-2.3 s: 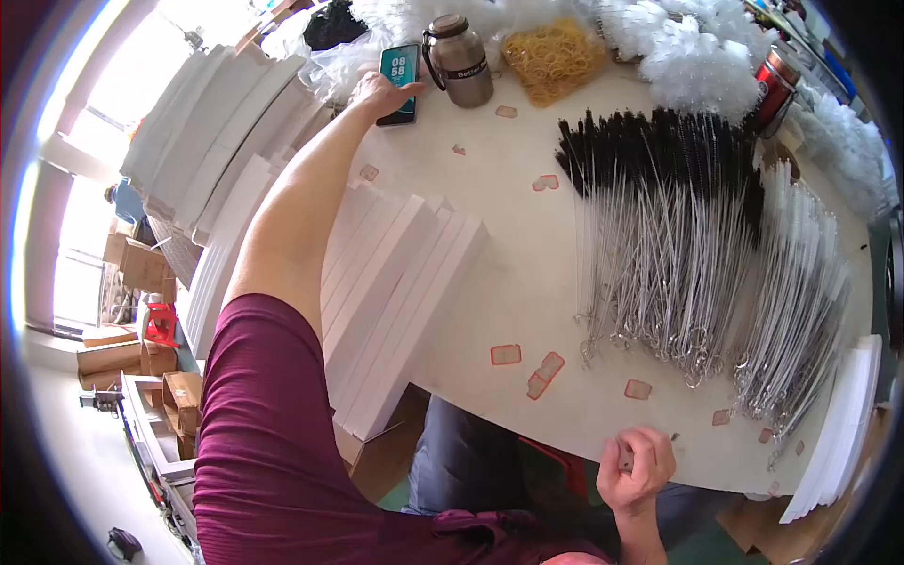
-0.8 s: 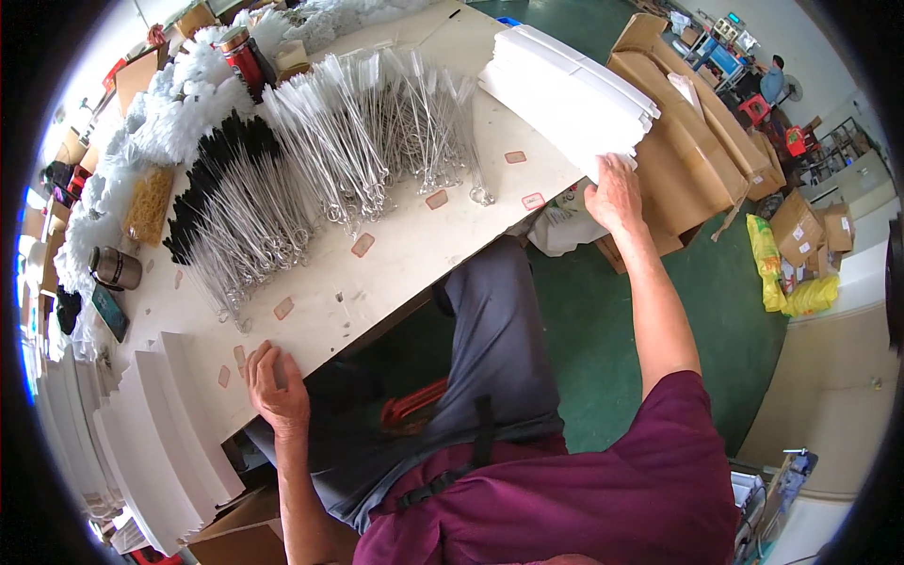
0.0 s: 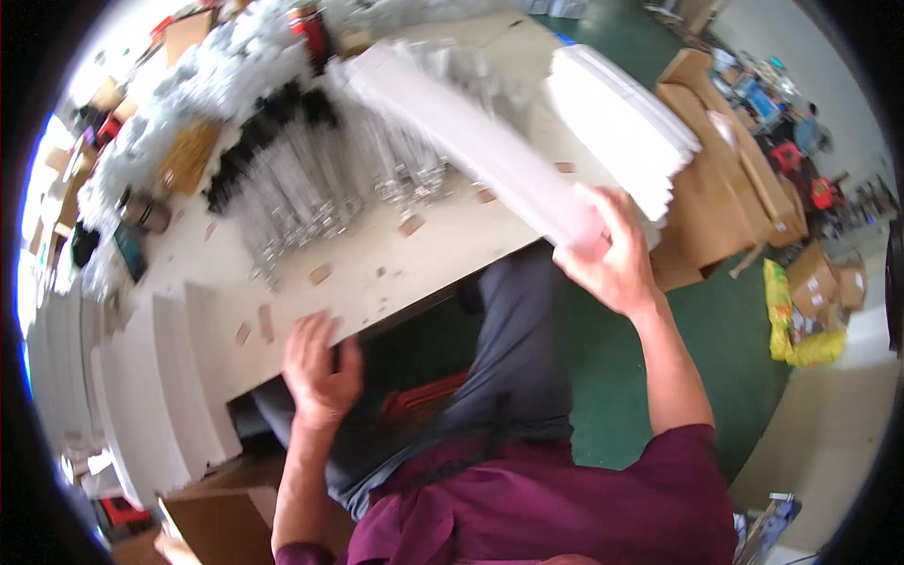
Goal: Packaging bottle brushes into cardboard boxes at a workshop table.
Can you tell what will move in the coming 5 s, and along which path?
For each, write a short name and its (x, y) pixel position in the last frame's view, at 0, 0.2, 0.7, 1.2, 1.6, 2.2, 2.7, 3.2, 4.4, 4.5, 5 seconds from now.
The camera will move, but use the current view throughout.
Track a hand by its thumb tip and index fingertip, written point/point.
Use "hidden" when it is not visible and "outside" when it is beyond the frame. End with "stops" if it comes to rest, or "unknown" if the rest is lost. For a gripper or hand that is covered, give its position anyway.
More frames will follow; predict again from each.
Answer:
long white cardboard box: (473, 141) (363, 302) (340, 349) (332, 353) (331, 352) (339, 354) (345, 335) (346, 317) (367, 299) (368, 297) (377, 369)
left hand: (344, 341)/(333, 322) (417, 355)/(401, 289) (390, 356)/(378, 298) (380, 341)/(366, 296) (382, 345)/(371, 299) (399, 344)/(386, 298) (369, 347)/(349, 300) (366, 336)/(340, 286) (336, 344)/(288, 298) (336, 345)/(288, 300) (403, 378)/(380, 337)
right hand: (567, 251)/(582, 190) (484, 332)/(459, 273) (447, 331)/(413, 291) (419, 328)/(423, 291) (428, 308)/(421, 305) (423, 344)/(400, 292) (430, 321)/(409, 275) (414, 312)/(390, 271) (454, 286)/(437, 232) (455, 286)/(438, 233) (411, 343)/(386, 323)

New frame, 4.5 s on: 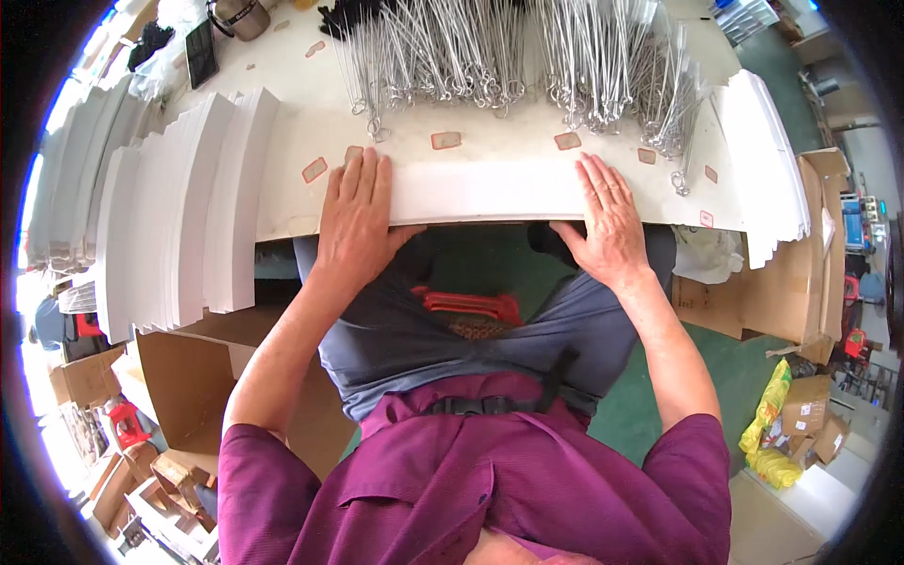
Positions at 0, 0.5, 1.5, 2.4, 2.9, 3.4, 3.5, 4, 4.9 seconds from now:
long white cardboard box: (477, 189) (461, 272) (421, 334) (429, 350) (437, 356) (435, 359) (434, 357) (428, 353) (395, 208)
left hand: (413, 224)/(384, 153) (484, 293)/(476, 238) (482, 300)/(473, 248) (489, 316)/(468, 266) (486, 322)/(473, 286) (485, 327)/(475, 285) (481, 325)/(471, 282) (473, 323)/(464, 278) (435, 218)/(439, 163)
right hand: (567, 221)/(583, 163) (513, 261)/(501, 228) (492, 289)/(487, 286) (486, 291)/(481, 284) (492, 289)/(493, 298) (490, 296)/(489, 302) (489, 299)/(486, 296) (470, 324)/(469, 282) (546, 197)/(550, 180)

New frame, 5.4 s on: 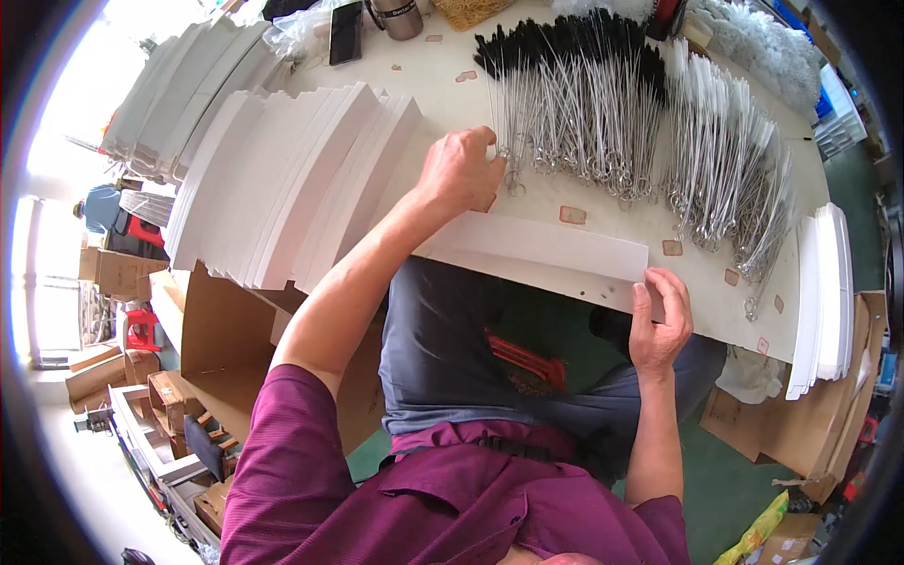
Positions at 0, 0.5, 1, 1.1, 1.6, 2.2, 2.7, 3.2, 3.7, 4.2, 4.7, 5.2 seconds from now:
bunch of black-bristled wire brushes: (497, 113) (483, 83) (440, 57) (426, 42) (624, 153) (697, 248) (728, 287) (745, 310) (738, 318) (747, 323) (753, 272) (775, 263)
bunch of white-bristled wire brushes: hidden hidden hidden hidden hidden hidden hidden hidden hidden (753, 208) (802, 207) (800, 301)
left hand: (497, 158)/(485, 144) (475, 107)/(482, 117) (419, 72)/(432, 79) (385, 57)/(404, 66) (460, 174)/(470, 221) (558, 257)/(563, 295) (599, 312)/(599, 341) (657, 257)/(653, 233) (689, 238)/(690, 207) (736, 241)/(730, 233) (785, 144)/(782, 149) (840, 85)/(838, 132)
right hand: (640, 287)/(650, 274) (598, 226)/(601, 206) (502, 157)/(507, 127) (504, 155)/(508, 124) (585, 186)/(547, 129) (689, 241)/(653, 220) (747, 273)/(721, 242) (753, 302)/(738, 284) (742, 311)/(730, 297) (752, 315)/(740, 303) (768, 251)/(756, 245) (779, 248)/(755, 245)

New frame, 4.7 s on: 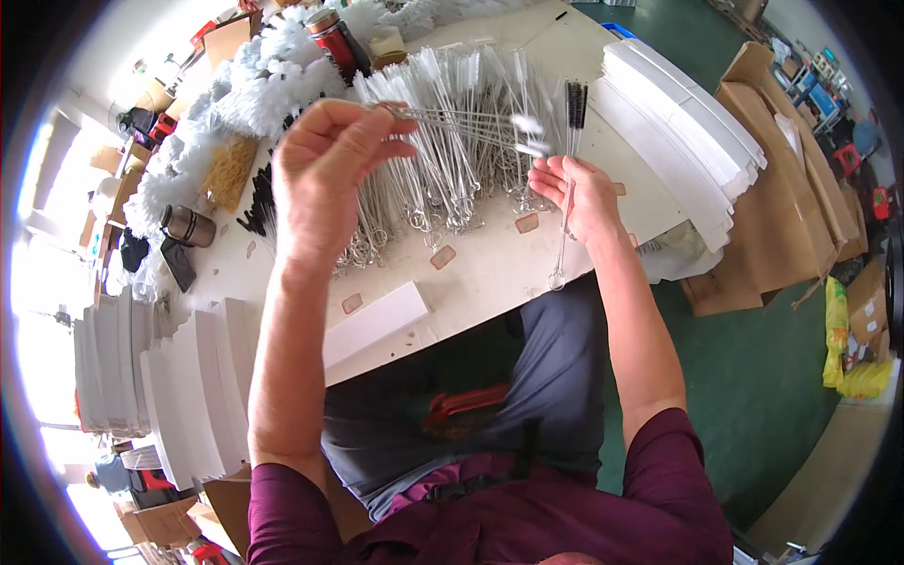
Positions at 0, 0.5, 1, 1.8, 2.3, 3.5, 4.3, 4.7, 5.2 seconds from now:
long white cardboard box: (353, 333) (353, 333) (353, 333) (353, 333) (353, 333) (259, 332) (276, 343) (312, 353) (335, 399)
bunch of black-bristled wire brushes: (569, 186) (527, 182) (418, 325) (421, 352) (430, 359) (442, 386) (442, 406) (439, 401) (435, 394)
bunch of white-bristled wire brushes: (463, 124) (360, 297) (403, 359) (401, 373) (427, 363) (437, 392) (440, 410) (443, 401) (447, 389)
left hand: (375, 112)/(384, 115) (164, 178)/(216, 172) (319, 303)/(319, 300) (307, 317)/(315, 306) (311, 334)/(314, 320) (258, 344)/(286, 324) (276, 349)/(310, 329) (331, 367)/(367, 348) (405, 431)/(391, 385)
right hand: (566, 156)/(550, 162) (516, 167)/(493, 190) (426, 330)/(417, 355) (428, 363)/(423, 379) (437, 374)/(432, 387) (452, 402)/(456, 421) (444, 415)/(452, 429) (393, 403)/(394, 389) (431, 434)/(431, 401)

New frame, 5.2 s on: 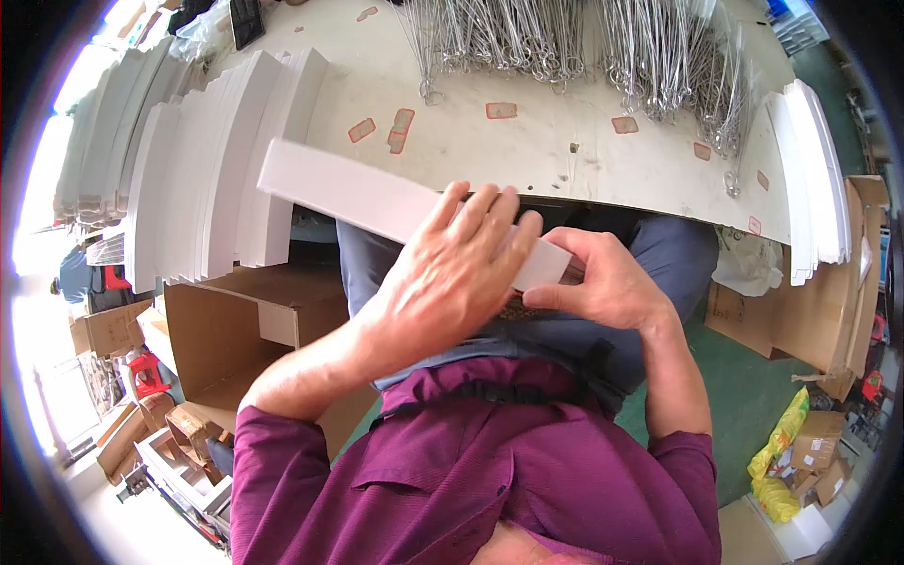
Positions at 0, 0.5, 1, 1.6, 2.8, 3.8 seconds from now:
long white cardboard box: (410, 215) (406, 257) (437, 281) (446, 287) (452, 297) (444, 297)
bunch of white-bristled wire brushes: (573, 258) (590, 246) (568, 264) hidden hidden hidden
left hand: (500, 286)/(531, 223) (468, 270)/(472, 237) (514, 294)/(487, 252) (520, 293)/(488, 254) (529, 301)/(530, 235) (525, 290)/(514, 234)
right hand: (530, 302)/(534, 263) (624, 233)/(640, 212) (594, 228)/(582, 232) (545, 264)/(544, 219) (553, 291)/(543, 248) (529, 276)/(527, 247)

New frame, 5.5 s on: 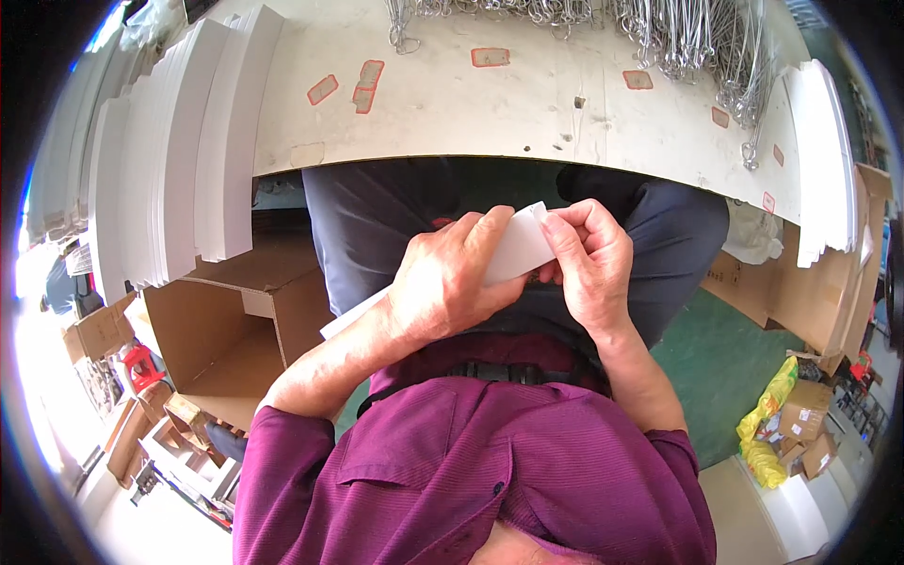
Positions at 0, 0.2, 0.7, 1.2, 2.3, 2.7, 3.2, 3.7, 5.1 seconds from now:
long white cardboard box: (438, 273) (439, 273) (438, 274) (435, 272) (446, 277) (412, 258) (98, 197) (104, 175) hidden
left hand: (509, 273)/(510, 214) (508, 272)/(510, 215) (507, 275)/(510, 216) (509, 271)/(505, 209) (522, 266)/(503, 199) (419, 269)/(413, 231) (113, 174)/(102, 165) (123, 157)/(103, 149) (387, 108)/(387, 78)
right hand: (548, 220)/(546, 225) (549, 220)/(547, 227) (547, 219)/(546, 230) (539, 221)/(537, 223) (538, 232)/(537, 189) (561, 179)/(549, 147) (577, 134)/(563, 128) (583, 146)/(569, 142) (787, 224)/(808, 224)

